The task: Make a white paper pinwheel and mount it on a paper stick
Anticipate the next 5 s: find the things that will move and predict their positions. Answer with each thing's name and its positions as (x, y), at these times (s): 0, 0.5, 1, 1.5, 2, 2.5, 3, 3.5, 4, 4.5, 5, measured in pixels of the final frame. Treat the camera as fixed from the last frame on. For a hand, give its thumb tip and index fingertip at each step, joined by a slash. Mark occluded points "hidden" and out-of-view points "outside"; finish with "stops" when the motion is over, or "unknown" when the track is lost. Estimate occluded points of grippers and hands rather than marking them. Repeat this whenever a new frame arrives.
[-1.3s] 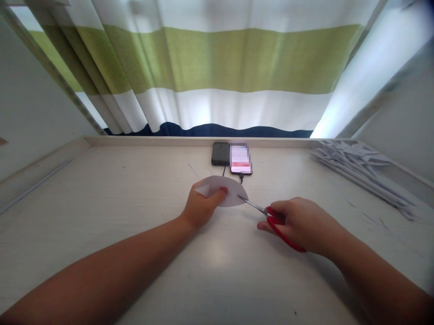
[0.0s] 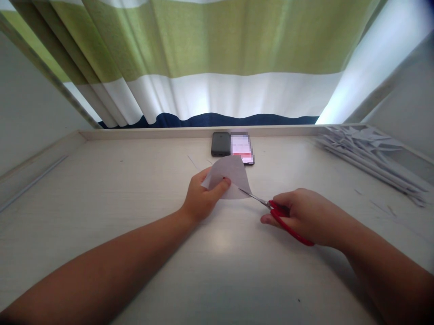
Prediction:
white paper square: (227, 178) (227, 181) (227, 180) (226, 180) (227, 177) (227, 178) (227, 180) (228, 180) (227, 178) (221, 168) (216, 165)
red-handled scissors: (273, 209) (273, 208) (272, 208) (271, 208) (269, 207) (269, 208) (268, 208) (268, 206) (270, 203) (274, 198) (265, 210)
left hand: (231, 181)/(228, 180) (231, 183)/(228, 181) (231, 183)/(228, 180) (231, 182)/(228, 180) (230, 182)/(227, 181) (231, 182)/(228, 182) (231, 184)/(228, 183) (232, 184)/(228, 183) (230, 181)/(229, 179) (224, 172)/(221, 169) (212, 165)/(214, 172)
right hand: (263, 218)/(286, 223) (262, 216)/(284, 222) (261, 216)/(284, 221) (260, 215)/(282, 221) (259, 219)/(277, 221) (259, 222)/(279, 221) (258, 222)/(277, 223) (257, 216)/(276, 220) (261, 211)/(280, 216) (264, 208)/(283, 211) (255, 226)/(275, 224)

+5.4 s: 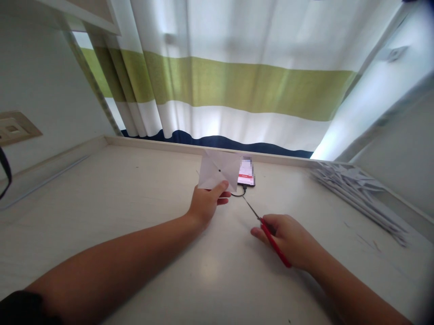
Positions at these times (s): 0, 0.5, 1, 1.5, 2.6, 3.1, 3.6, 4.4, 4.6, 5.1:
white paper square: (220, 171) (227, 175) (228, 176) (227, 175) (225, 175) (229, 178) stops
left hand: (229, 183)/(226, 184) (236, 188)/(232, 188) (235, 189)/(233, 188) (236, 189)/(232, 188) (235, 191)/(232, 188) (238, 192)/(233, 190) (239, 194)/(235, 193) stops

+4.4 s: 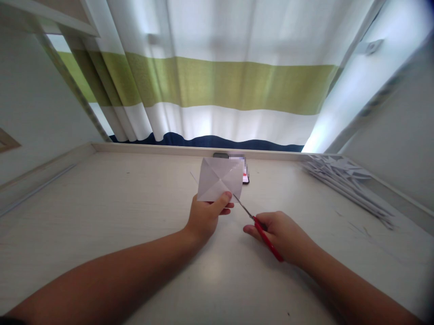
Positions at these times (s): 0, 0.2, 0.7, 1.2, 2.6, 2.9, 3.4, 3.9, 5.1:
white paper square: (221, 179) (221, 179) (222, 179) (223, 182) (226, 184) (228, 185) (226, 184) (221, 183) (240, 201)
red-handled scissors: (256, 222) (256, 222) (257, 223) (257, 223) (255, 223) (255, 222) (255, 222) (262, 212) (274, 209)
left hand: (231, 193)/(228, 192) (231, 193)/(228, 192) (232, 194)/(229, 193) (233, 195)/(230, 195) (237, 199)/(234, 199) (238, 200)/(235, 201) (236, 199)/(233, 199) (230, 195)/(229, 195) (242, 219)/(242, 217)
right hand: (244, 229)/(264, 239) (245, 231)/(263, 238) (245, 233)/(263, 240) (245, 232)/(264, 240) (243, 232)/(260, 240) (243, 231)/(261, 240) (243, 229)/(262, 239) (250, 216)/(264, 225) (258, 215)/(259, 213)

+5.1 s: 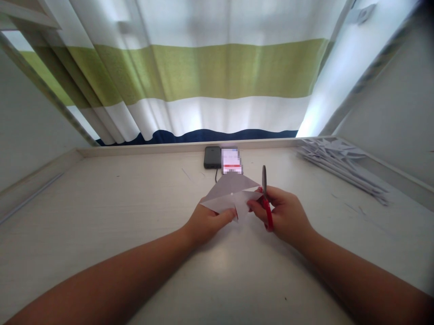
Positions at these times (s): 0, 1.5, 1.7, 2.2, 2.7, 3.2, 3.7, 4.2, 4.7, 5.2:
white paper square: (232, 194) (214, 172) (208, 171) (201, 171) (204, 173) stops
red-handled scissors: (266, 199) (263, 198) (253, 209) (254, 209) (252, 214) stops
left hand: (235, 212)/(235, 209) (220, 187)/(219, 188) (215, 184)/(215, 185) (213, 184)/(212, 185) (216, 187)/(214, 187) (218, 188)/(216, 188) stops
right hand: (250, 206)/(251, 204) (251, 209)/(265, 213) (245, 223)/(261, 224) (243, 223)/(261, 223) (242, 224)/(260, 228) (240, 221)/(260, 229) stops

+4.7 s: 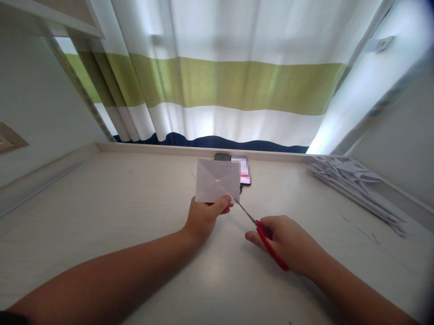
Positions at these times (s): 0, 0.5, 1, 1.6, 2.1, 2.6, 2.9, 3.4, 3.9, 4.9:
white paper square: (218, 181) (217, 180) (219, 180) (221, 182) (221, 183) (222, 183) (225, 186) (225, 186) (224, 186) (226, 189)
left hand: (231, 197)/(229, 195) (230, 197)/(228, 194) (232, 197)/(229, 195) (234, 199)/(231, 197) (233, 200)/(232, 199) (234, 201)/(232, 203) (236, 204)/(234, 204) (237, 204)/(235, 202) (236, 203)/(235, 201) (234, 201)/(232, 205)

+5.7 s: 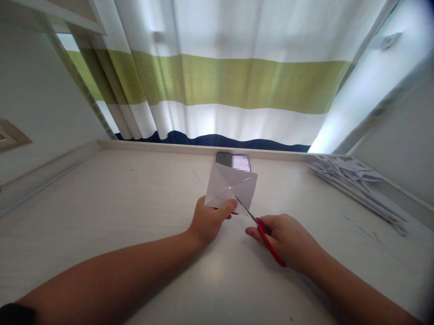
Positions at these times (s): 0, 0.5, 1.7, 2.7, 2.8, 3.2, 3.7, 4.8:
white paper square: (230, 188) (230, 188) (250, 205) (223, 174) stops
red-handled scissors: (259, 225) (260, 224) (278, 200) (267, 214) (268, 214) (264, 220) stops
left hand: (236, 201)/(234, 205) (236, 201)/(234, 204) (239, 203)/(242, 203) (226, 188)/(222, 188) (226, 189)/(222, 188) (226, 189)/(224, 189) stops
right hand: (247, 230)/(265, 242) (248, 228)/(267, 240) (264, 212)/(269, 217) (253, 229)/(271, 234) (254, 229)/(271, 234) (253, 230)/(268, 238) (254, 232)/(268, 244) (254, 232)/(274, 249)

